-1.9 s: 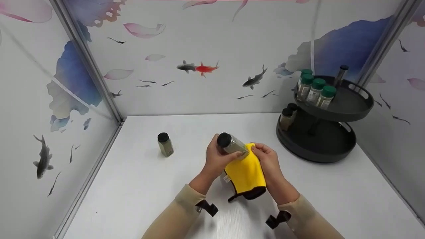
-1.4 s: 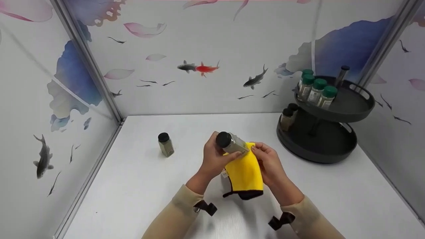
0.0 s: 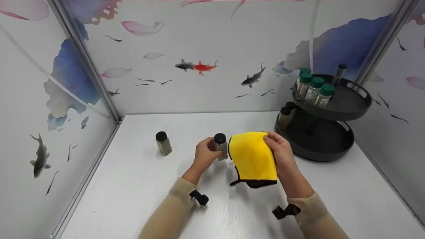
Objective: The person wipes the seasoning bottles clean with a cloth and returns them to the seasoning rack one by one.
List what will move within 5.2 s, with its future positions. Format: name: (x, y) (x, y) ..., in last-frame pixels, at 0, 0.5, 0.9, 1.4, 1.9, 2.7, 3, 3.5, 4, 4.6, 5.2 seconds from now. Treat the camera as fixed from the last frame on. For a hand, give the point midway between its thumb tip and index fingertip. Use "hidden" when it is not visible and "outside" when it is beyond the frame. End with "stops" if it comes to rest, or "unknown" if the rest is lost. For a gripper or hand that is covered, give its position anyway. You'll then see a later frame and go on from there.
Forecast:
black-capped seasoning bottle: (221, 146) (215, 146) (212, 146) (211, 146) (211, 146) (229, 137) (253, 134) (283, 123) (293, 126) (289, 128) (288, 127)
yellow cloth with black trim: (253, 159) (238, 175) (240, 179) (245, 180) stops
left hand: (226, 147) (220, 148) (217, 148) (216, 149) (216, 149) (235, 139) (257, 134) (287, 124) (295, 127) (292, 127) (267, 143)
right hand: (265, 135) (246, 151) (254, 160) (265, 151) (296, 145) (298, 148) stops

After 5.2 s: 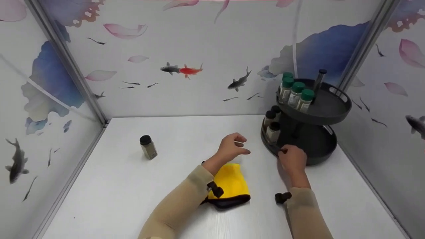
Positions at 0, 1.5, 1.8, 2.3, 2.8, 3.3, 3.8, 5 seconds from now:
yellow cloth with black trim: (229, 184) (229, 184) (229, 184) (223, 182) (221, 181) (224, 164) (234, 154) (225, 162)
black-capped seasoning bottle: (148, 147) (148, 147) (148, 147) (148, 147) (150, 147) (170, 144) (199, 146) (216, 158)
left hand: (250, 147) (136, 141) (142, 143) (153, 146) (157, 147) (177, 144) (205, 145) (224, 160)
right hand: (282, 151) (241, 162) (239, 166) (237, 166) (233, 164) (238, 150) (246, 140) (232, 150)

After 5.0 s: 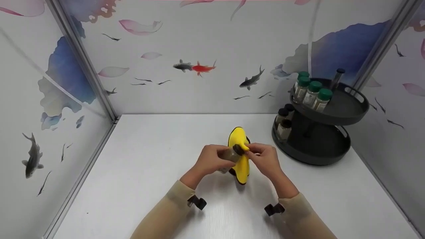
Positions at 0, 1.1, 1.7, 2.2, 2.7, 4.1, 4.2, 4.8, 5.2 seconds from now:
left hand: (239, 159) (238, 164) (236, 162) (237, 164) (236, 158) (239, 150) (238, 147) (240, 149) (244, 154)

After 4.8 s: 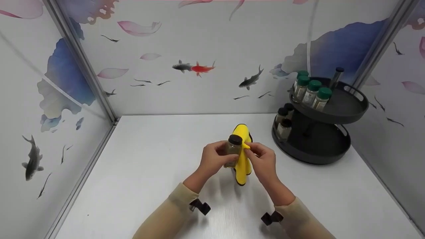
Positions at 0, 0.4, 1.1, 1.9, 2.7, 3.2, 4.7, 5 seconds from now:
left hand: (240, 149) (244, 154) (242, 152) (243, 153) (244, 152) (234, 142) (245, 153) (241, 148)
right hand: (247, 147) (248, 146) (247, 149) (247, 148) (248, 147) (239, 152) (250, 144) (246, 148)

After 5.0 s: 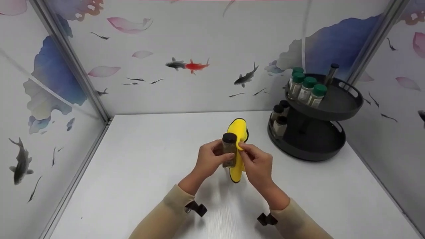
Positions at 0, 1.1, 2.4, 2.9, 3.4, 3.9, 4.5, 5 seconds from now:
yellow cloth with black trim: (238, 151) (231, 173) (240, 162) (238, 154) (241, 161) stops

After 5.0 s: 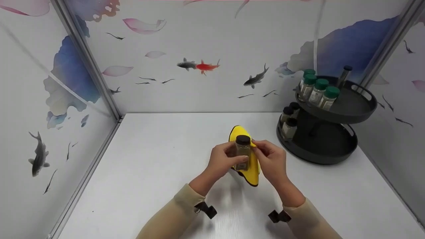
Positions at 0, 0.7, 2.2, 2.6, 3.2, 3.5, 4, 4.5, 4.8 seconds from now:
yellow cloth with black trim: (251, 161) (238, 160) (244, 158) (236, 162) (252, 159) (269, 152) (268, 151) (265, 151) (261, 153)
black-capped seasoning bottle: (242, 152) (228, 140) (235, 147) (226, 140) (220, 140) (225, 150) (225, 153) stops
left hand: (249, 150) (234, 137) (242, 144) (232, 137) (225, 139) (230, 149) (230, 153) (229, 155) (230, 157)
right hand: (254, 145) (241, 154) (247, 150) (239, 155) (264, 140) (279, 132) (281, 131) (278, 132) (275, 134)

